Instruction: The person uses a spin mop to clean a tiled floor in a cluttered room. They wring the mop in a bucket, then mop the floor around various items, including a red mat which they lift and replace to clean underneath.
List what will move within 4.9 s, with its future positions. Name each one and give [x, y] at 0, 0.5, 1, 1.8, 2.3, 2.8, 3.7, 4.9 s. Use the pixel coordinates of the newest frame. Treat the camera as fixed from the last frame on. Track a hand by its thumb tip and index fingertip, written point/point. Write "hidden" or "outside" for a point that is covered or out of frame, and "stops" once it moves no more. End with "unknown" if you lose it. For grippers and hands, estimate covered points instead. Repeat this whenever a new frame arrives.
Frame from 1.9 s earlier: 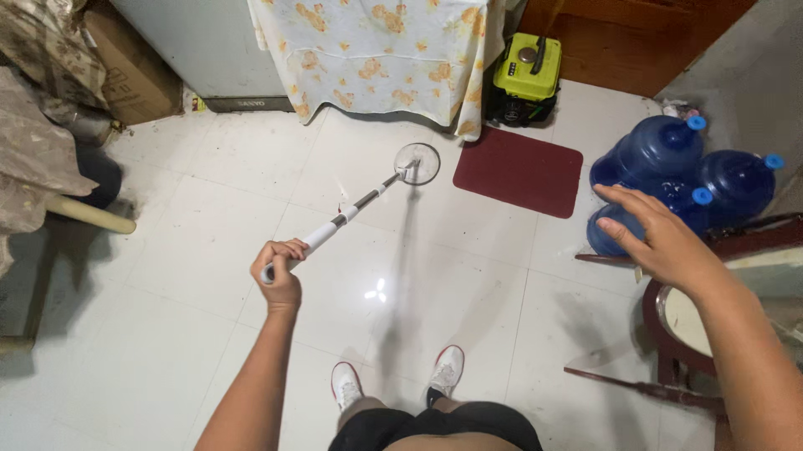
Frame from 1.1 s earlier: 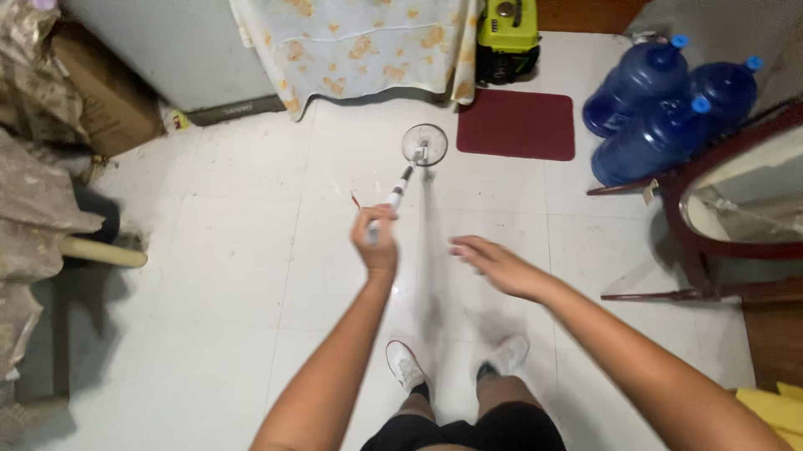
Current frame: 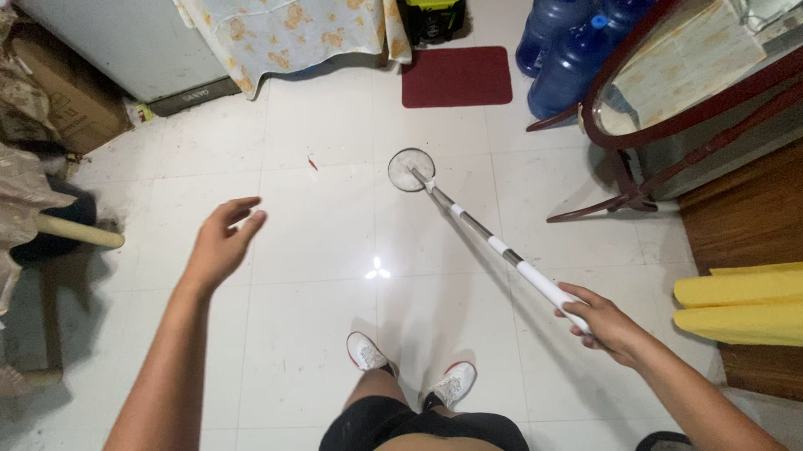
spin mop with white and steel handle: [481, 232] [435, 171] [456, 220] [521, 291] [496, 205] [516, 279] [547, 312] [517, 248]
left hand: [263, 213]/[258, 201] [262, 209]/[265, 200] [258, 187]/[262, 179] [293, 209]/[291, 195] [319, 234]/[315, 221] [327, 203]/[328, 194] [385, 225]/[384, 214] [348, 202]/[351, 194]
right hand: [565, 307]/[564, 287] [480, 219]/[480, 211] [514, 293]/[512, 281] [606, 393]/[599, 374] [530, 263]/[533, 252] [578, 382]/[573, 368] [620, 425]/[611, 406] [576, 343]/[585, 316]

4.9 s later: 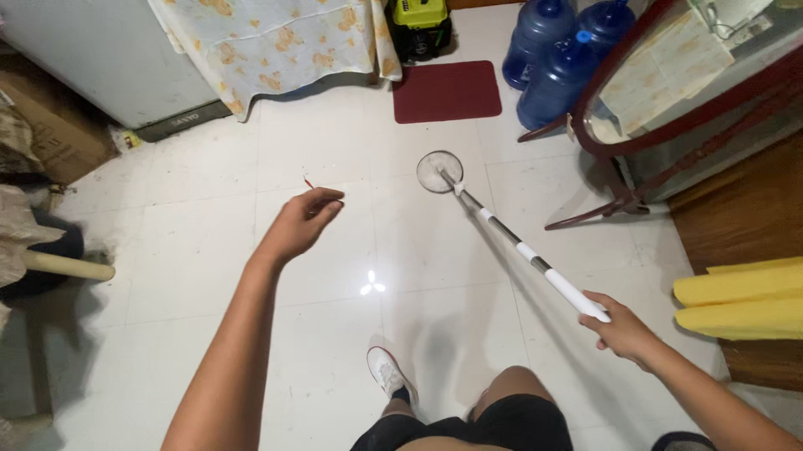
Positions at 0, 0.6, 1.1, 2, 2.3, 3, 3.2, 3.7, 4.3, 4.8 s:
spin mop with white and steel handle: [511, 237] [473, 183] [415, 187] [362, 210] [334, 215] [325, 175] [320, 166] [249, 226] [256, 175] [193, 217]
left hand: [340, 206]/[341, 198] [380, 214]/[384, 211] [402, 234]/[396, 232] [337, 274]/[336, 261] [292, 273]/[291, 263] [311, 235]/[316, 219] [300, 221]/[300, 208] [170, 318]/[170, 299] [203, 238]/[202, 225] [112, 290]/[114, 273]
right hand: [580, 323]/[585, 295] [520, 249]/[512, 218] [456, 227]/[445, 202] [557, 149]/[548, 127] [502, 125]/[497, 108] [454, 110]/[450, 95] [436, 95]/[429, 82] [400, 52]/[389, 40] [379, 63]/[370, 43] [322, 68]/[317, 50]

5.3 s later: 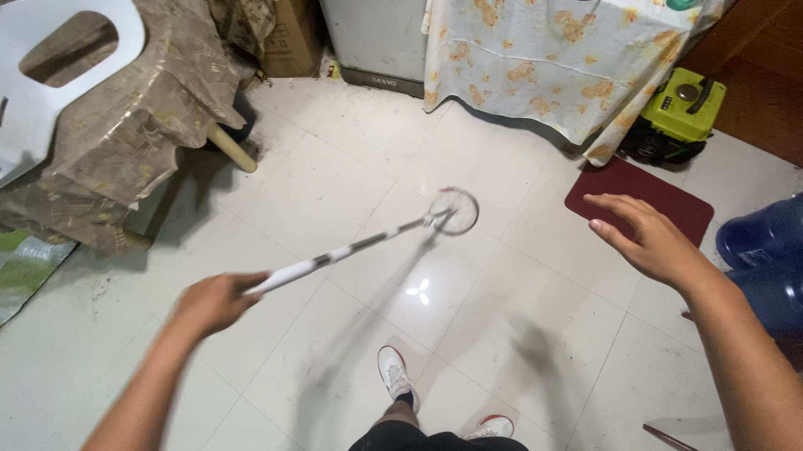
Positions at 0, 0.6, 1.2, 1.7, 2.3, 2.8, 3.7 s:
spin mop with white and steel handle: [354, 247] [372, 222] [367, 216] [457, 167] [462, 133] [485, 150] [489, 140]
small red scrap of debris: [448, 190] [476, 136] [476, 136] hidden hidden hidden hidden
left hand: [259, 300]/[264, 277] [287, 272]/[290, 253] [287, 262]/[293, 242] [416, 215]/[419, 202] [396, 149]/[389, 138] [423, 181]/[426, 165] [423, 164]/[420, 155]
right hand: [592, 227]/[588, 200] [583, 200]/[580, 173] [603, 218]/[605, 193] [635, 176]/[631, 151] [680, 154]/[676, 132] [688, 142]/[683, 128] [699, 135]/[696, 118]

